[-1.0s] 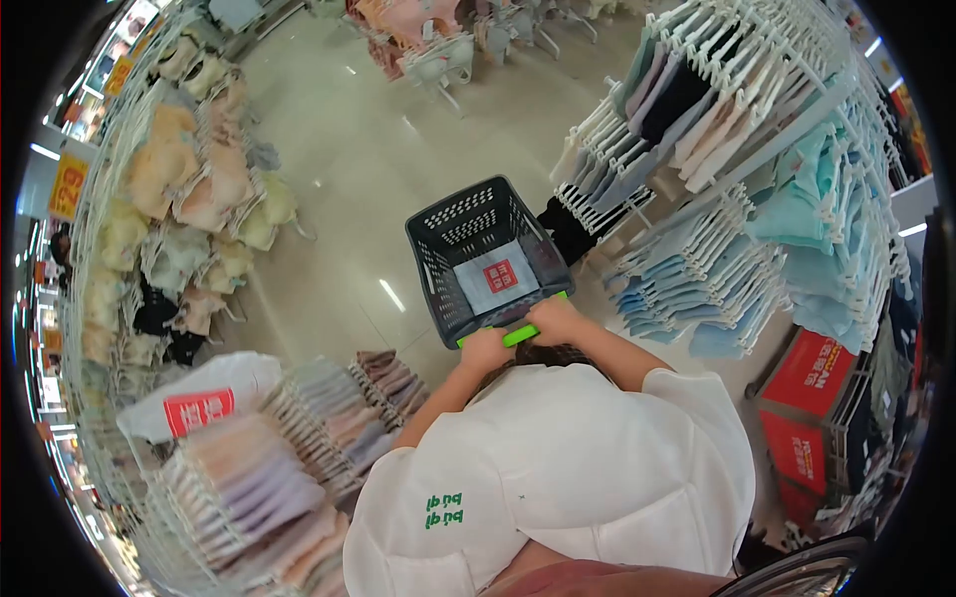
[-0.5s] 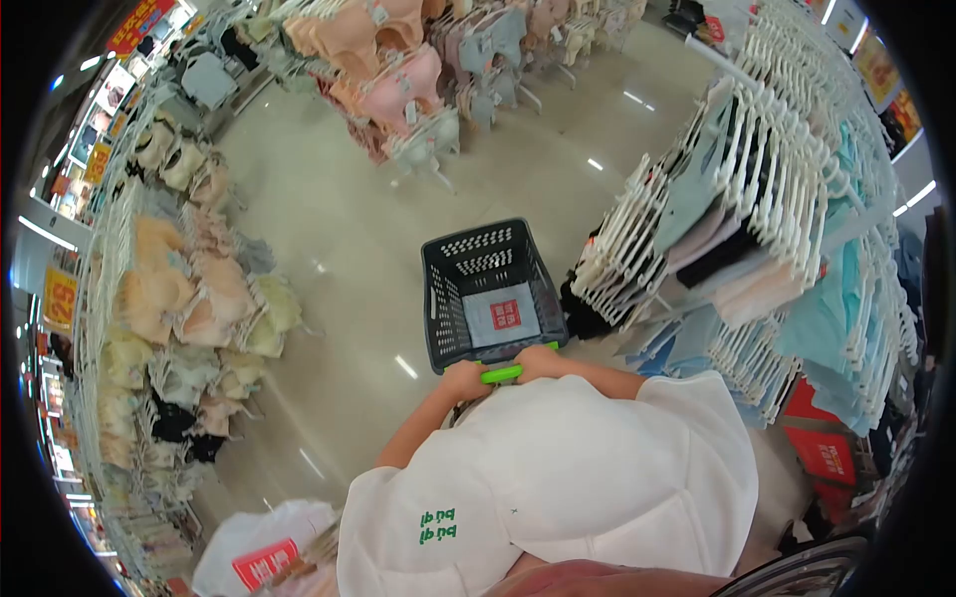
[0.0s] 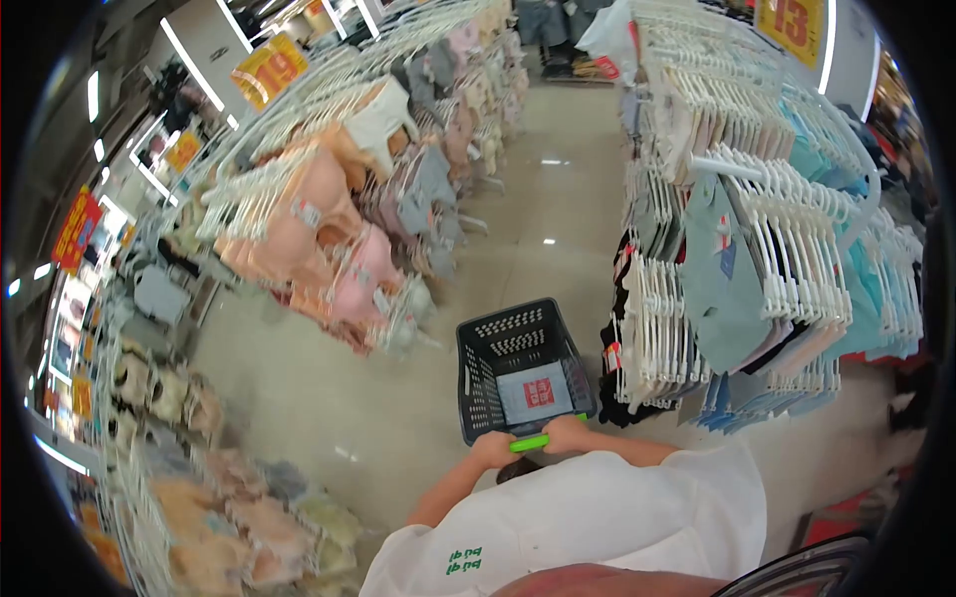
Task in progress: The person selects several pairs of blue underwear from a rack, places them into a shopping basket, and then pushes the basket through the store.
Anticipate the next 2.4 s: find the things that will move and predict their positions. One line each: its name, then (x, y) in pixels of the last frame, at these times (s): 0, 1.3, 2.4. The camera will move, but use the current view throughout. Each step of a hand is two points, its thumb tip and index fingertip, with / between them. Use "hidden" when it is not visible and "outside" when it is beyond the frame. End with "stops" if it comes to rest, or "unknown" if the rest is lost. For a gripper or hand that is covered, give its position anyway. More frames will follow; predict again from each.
black shopping basket with green handle: (521, 373) (537, 190) (564, 103)
left hand: (523, 454)/(514, 449) (526, 228)/(522, 227) (551, 119)/(548, 120)
right hand: (547, 448)/(551, 442) (544, 232)/(551, 232) (565, 125)/(566, 124)

